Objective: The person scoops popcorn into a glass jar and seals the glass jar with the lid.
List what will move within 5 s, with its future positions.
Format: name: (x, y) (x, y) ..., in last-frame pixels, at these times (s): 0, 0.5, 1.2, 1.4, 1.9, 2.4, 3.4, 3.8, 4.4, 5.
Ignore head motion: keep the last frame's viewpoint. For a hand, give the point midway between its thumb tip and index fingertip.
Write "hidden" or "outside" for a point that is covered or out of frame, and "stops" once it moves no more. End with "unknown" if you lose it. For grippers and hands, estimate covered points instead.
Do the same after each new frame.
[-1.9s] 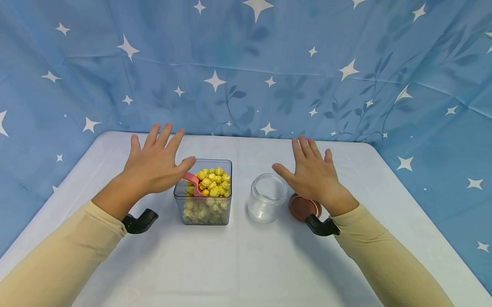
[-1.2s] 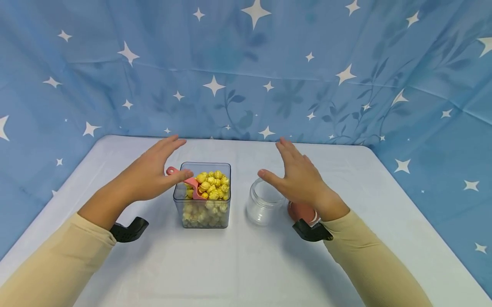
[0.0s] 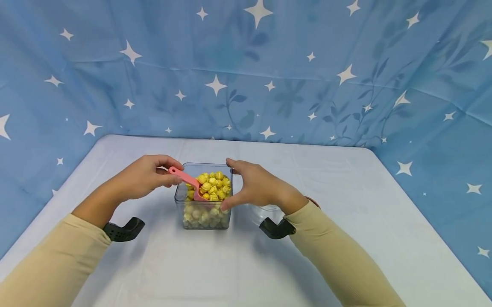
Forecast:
pink plastic scoop: (195, 186) (195, 187) (189, 182) (188, 181) (185, 179) (183, 176) (193, 164) (206, 164) (223, 167) (229, 170)
left hand: (186, 175) (185, 175) (172, 170) (170, 169) (165, 168) (162, 167) (169, 154) (183, 154) (200, 156) (210, 158)

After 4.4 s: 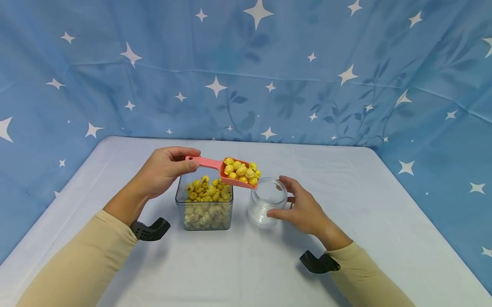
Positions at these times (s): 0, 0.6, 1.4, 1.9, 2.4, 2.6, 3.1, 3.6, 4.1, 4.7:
pink plastic scoop: (224, 169) (231, 172) (239, 174) (242, 173) (241, 172) (237, 170) (220, 169) (199, 171) (188, 172) (178, 174)
left hand: (201, 159) (211, 161) (223, 159) (225, 158) (223, 157) (217, 156) (197, 156) (174, 159) (161, 162) (152, 164)
right hand: (277, 195) (277, 195) (277, 194) (277, 195) (277, 195) (277, 195) (279, 185) (263, 179) (243, 179) (228, 182)

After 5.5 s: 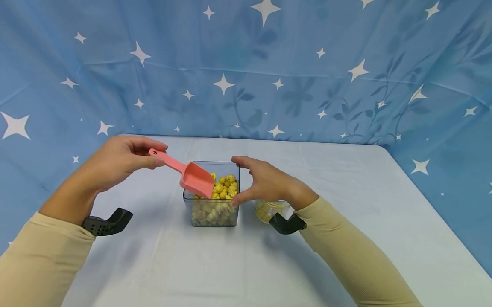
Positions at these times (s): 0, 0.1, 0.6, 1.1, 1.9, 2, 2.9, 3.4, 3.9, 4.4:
pink plastic scoop: (188, 174) (190, 174) (194, 174) (199, 179) (199, 185) (200, 186) (201, 185) (207, 186) stops
left hand: (169, 155) (173, 155) (186, 152) (199, 160) (192, 168) (193, 169) (186, 171) stops

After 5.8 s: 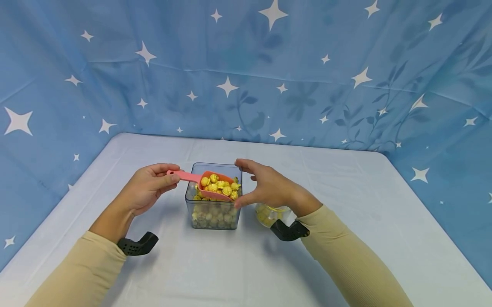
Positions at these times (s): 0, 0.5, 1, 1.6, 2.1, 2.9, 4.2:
pink plastic scoop: (201, 182) (205, 181) (199, 180) (195, 177) (198, 171) (229, 163) (250, 175)
left hand: (184, 173) (187, 174) (181, 173) (176, 168) (179, 164) (206, 155) (233, 161)

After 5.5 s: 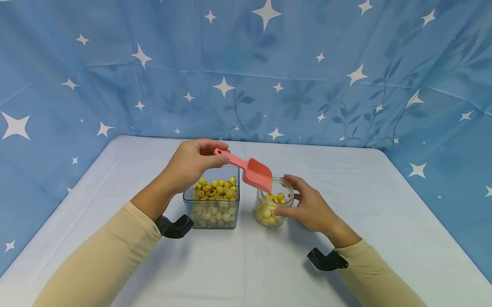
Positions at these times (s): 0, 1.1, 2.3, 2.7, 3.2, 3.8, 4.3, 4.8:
pink plastic scoop: (248, 170) (188, 168) (201, 174) (205, 175) (210, 180) (209, 185) (214, 189) (215, 188)
left hand: (231, 154) (165, 154) (197, 158) (200, 157) (202, 164) (201, 171) (205, 180) (206, 179)
right hand: (282, 193) (253, 177) (235, 181) stops

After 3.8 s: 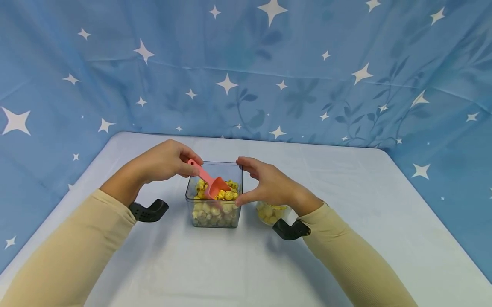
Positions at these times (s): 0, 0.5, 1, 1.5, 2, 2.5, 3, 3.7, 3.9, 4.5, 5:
pink plastic scoop: (212, 183) (217, 188) (218, 187) (212, 181) (205, 177) (202, 167) (213, 163) (240, 166) (246, 168) (255, 172) (256, 171)
left hand: (204, 169) (207, 178) (209, 177) (197, 170) (187, 167) (183, 161) (192, 156) (221, 155) (228, 157) (242, 160) (243, 158)

